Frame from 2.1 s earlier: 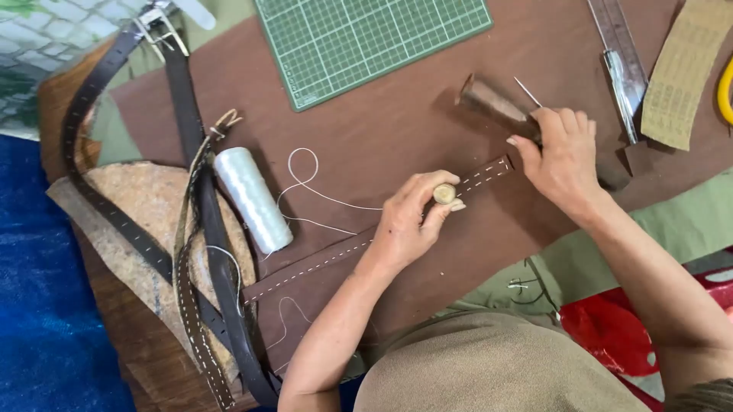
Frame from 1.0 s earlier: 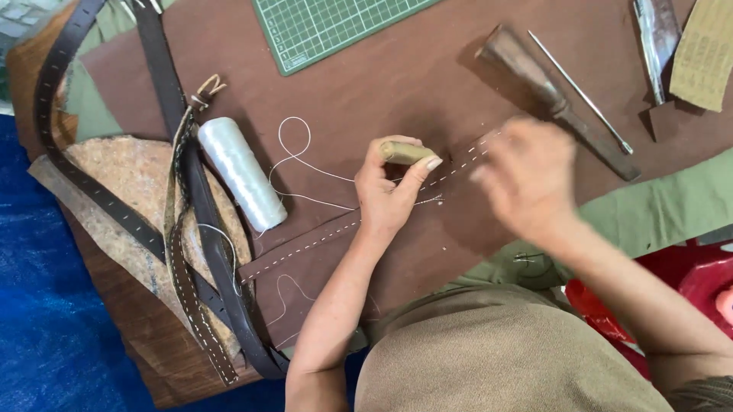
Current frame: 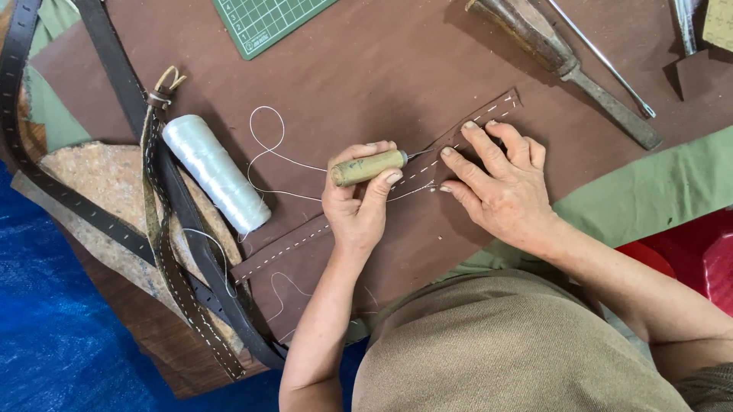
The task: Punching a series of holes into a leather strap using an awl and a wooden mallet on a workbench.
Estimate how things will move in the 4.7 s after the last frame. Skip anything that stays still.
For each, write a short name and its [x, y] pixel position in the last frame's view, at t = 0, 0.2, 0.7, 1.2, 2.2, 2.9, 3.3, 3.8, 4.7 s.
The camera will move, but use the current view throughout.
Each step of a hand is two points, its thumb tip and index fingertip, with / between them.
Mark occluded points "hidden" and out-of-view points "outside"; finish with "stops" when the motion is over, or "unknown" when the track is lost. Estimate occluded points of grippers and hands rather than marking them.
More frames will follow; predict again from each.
awl with wooden handle: [376, 166] [378, 165] [379, 164] [383, 169] [438, 155] [425, 152] [399, 153] [397, 151] [320, 144]
wooden mallet: [557, 62] [557, 62] [557, 62] [557, 62] [548, 61] [529, 79] [538, 72] stops
left hand: [398, 170]/[374, 150] [400, 170]/[378, 152] [400, 168]/[376, 148] [411, 169]/[389, 155] [453, 167]/[446, 148] [442, 163]/[433, 144] [429, 160]/[406, 140] [436, 154]/[406, 142] [321, 142]/[306, 134]
right hand: [442, 180]/[444, 153] [442, 180]/[443, 153] [442, 180]/[442, 152] [442, 181]/[442, 152] [541, 99]/[557, 51] [538, 122]/[552, 53] [489, 135]/[499, 103] [454, 161]/[464, 139] [438, 158]/[453, 138]

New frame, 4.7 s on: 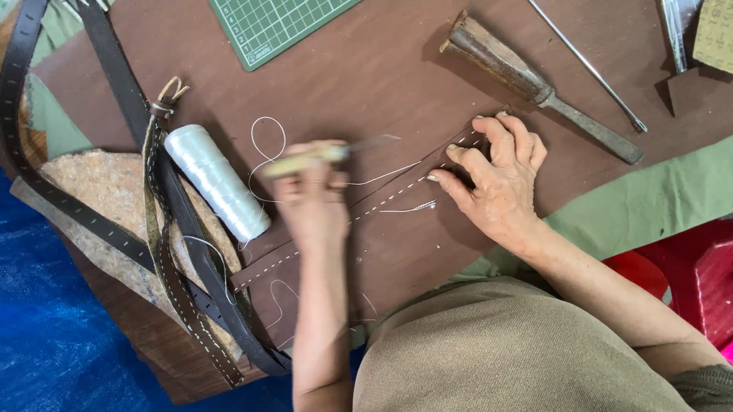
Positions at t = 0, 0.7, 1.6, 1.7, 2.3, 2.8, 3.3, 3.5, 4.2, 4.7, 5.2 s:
awl with wooden handle: [321, 157] [358, 183] [364, 181] [365, 180] [366, 180] [382, 190] [420, 196] [422, 185] [424, 177] [407, 174] [397, 174]
wooden mallet: [534, 87] [534, 87] [534, 87] [534, 87] [534, 87] [534, 87] [530, 86] [526, 79] [515, 153] [558, 79] [558, 79]
brown leather strap with white stitching: [376, 198] [376, 198] [376, 198] [376, 198] [376, 198] [376, 198] [376, 198] [376, 198] [376, 198] [376, 198] [368, 214]
left hand: [322, 154]/[307, 146] [370, 185]/[350, 169] [379, 184]/[360, 169] [381, 184]/[361, 169] [382, 183]/[363, 169] [406, 192]/[386, 176] [418, 193]/[431, 171] [420, 189]/[431, 168] [425, 186]/[427, 165] [432, 179]/[419, 154] [423, 180]/[406, 156]
right hand: [437, 170]/[451, 152] [435, 172]/[450, 150] [437, 171]/[451, 152] [437, 171]/[451, 151] [436, 170]/[450, 150] [435, 170]/[450, 150] [497, 102]/[529, 53] [502, 94]/[529, 66] [508, 208]/[510, 129] [474, 147]/[475, 124] [436, 178]/[445, 140]

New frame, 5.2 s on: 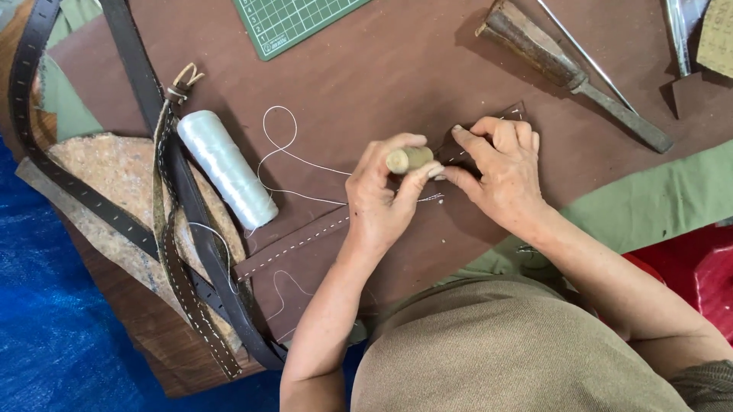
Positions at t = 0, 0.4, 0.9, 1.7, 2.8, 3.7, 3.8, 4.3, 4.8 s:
awl with wooden handle: [410, 159] [378, 157] [355, 177] [374, 174] [429, 162] [398, 161] [397, 165] [407, 186] [362, 169]
wooden mallet: [566, 74] [566, 74] [566, 74] [566, 74] [582, 191] [546, 79] stops
brown leather strap with white stitching: [380, 197] [394, 184] [393, 186] [402, 178] [344, 228] [344, 228] [344, 228] [375, 196] [383, 189]
left hand: [435, 166]/[420, 141] [400, 161]/[375, 141] [374, 180]/[352, 162] [397, 177]/[379, 160] [434, 175]/[435, 153] [420, 165]/[411, 161] [427, 167]/[402, 153] [431, 183]/[420, 159] [376, 166]/[354, 158]
right hand: [444, 171]/[455, 132] [442, 170]/[455, 131] [442, 169]/[456, 130] [443, 169]/[455, 130] [576, 233]/[654, 128] [508, 123]/[521, 90] [470, 159]/[473, 135] [454, 152]/[463, 135] [451, 156]/[464, 136]

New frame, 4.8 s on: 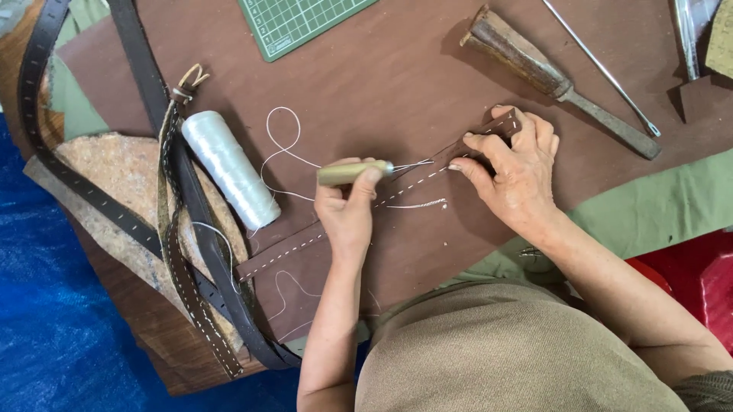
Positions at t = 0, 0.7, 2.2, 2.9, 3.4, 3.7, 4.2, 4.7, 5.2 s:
awl with wooden handle: [364, 172] [357, 183] [418, 186] [413, 181] [409, 177] [404, 171] [391, 171] [361, 179] [299, 183]
wooden mallet: [553, 84] [553, 84] [547, 75] [545, 223] [544, 55] stops
brown leather strap with white stitching: [385, 192] [387, 193] [344, 223] [344, 223] [344, 223] [344, 223] [383, 195] stops
left hand: [378, 169]/[357, 161] [371, 188]/[350, 173] [433, 187]/[429, 171] [415, 198]/[421, 157] [429, 184]/[423, 164] [431, 177]/[413, 156] [420, 174]/[397, 154] [377, 179]/[354, 167] [301, 182]/[282, 175]
right hand: [453, 160]/[467, 140] [454, 161]/[468, 137] [522, 92]/[549, 52] [546, 258]/[564, 165] [518, 60]/[539, 27] [460, 156]/[455, 137] [440, 180]/[439, 150] stops

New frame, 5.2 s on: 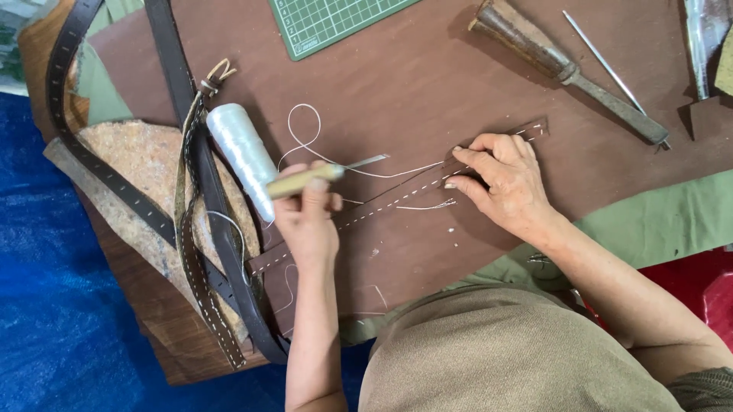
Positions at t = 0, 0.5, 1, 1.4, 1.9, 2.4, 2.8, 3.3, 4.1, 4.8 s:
awl with wooden handle: [317, 176] [371, 185] [376, 184] [410, 188] [425, 179] [423, 179] [425, 178] [411, 174] [372, 175] [365, 189]
wooden mallet: [561, 69] [561, 69] [561, 69] [561, 69] [560, 70] [476, 172] [511, 133] [555, 67] stops
brown leather strap with white stitching: [399, 192] [400, 195] [402, 193] [402, 196] [354, 224] [354, 224] [354, 224] [354, 224] [397, 197] [399, 193]
left hand: [320, 175]/[301, 168] [384, 187]/[364, 173] [391, 189]/[370, 174] [433, 193]/[421, 171] [437, 186]/[437, 166] [439, 188]/[428, 184] [435, 185]/[435, 164] [431, 180]/[421, 163] [384, 173]/[371, 159] [377, 188]/[361, 173]
right hand: [451, 178]/[455, 153] [450, 180]/[455, 153] [451, 179]/[455, 153] [453, 181]/[457, 155] [537, 84]/[564, 59] [485, 207]/[481, 147] [514, 184]/[509, 122] [530, 99]/[540, 76] [461, 173]/[467, 149] [460, 172]/[464, 149]

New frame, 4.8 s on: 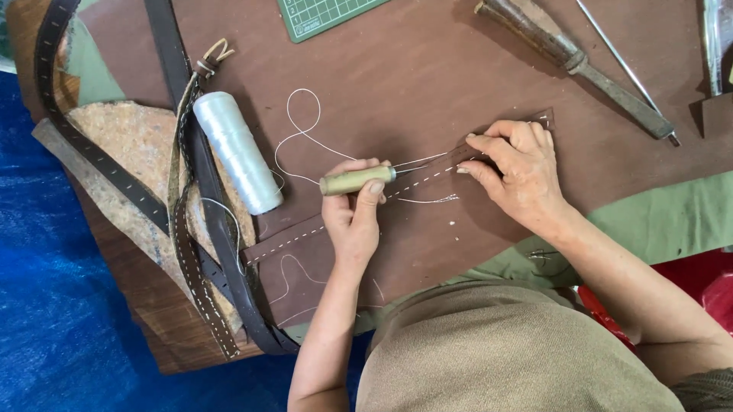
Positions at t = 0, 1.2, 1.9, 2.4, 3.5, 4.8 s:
awl with wooden handle: [365, 179] [371, 177] [390, 182] [409, 171] [419, 170] [366, 184]
wooden mallet: [568, 57] [568, 57] [568, 57] [568, 57] [511, 131] [568, 61]
brown leather strap with white stitching: [401, 184] [404, 182] [421, 176] [376, 206] [376, 206] [405, 184]
left hand: [377, 179]/[361, 163] [385, 178]/[370, 162] [415, 186]/[399, 168] [430, 177]/[420, 159] [434, 179]/[429, 161] [372, 183]/[361, 171]
right hand: [463, 164]/[469, 141] [463, 163]/[468, 140] [464, 163]/[470, 139] [514, 107]/[525, 89] [507, 174]/[512, 115] [456, 168]/[458, 149]

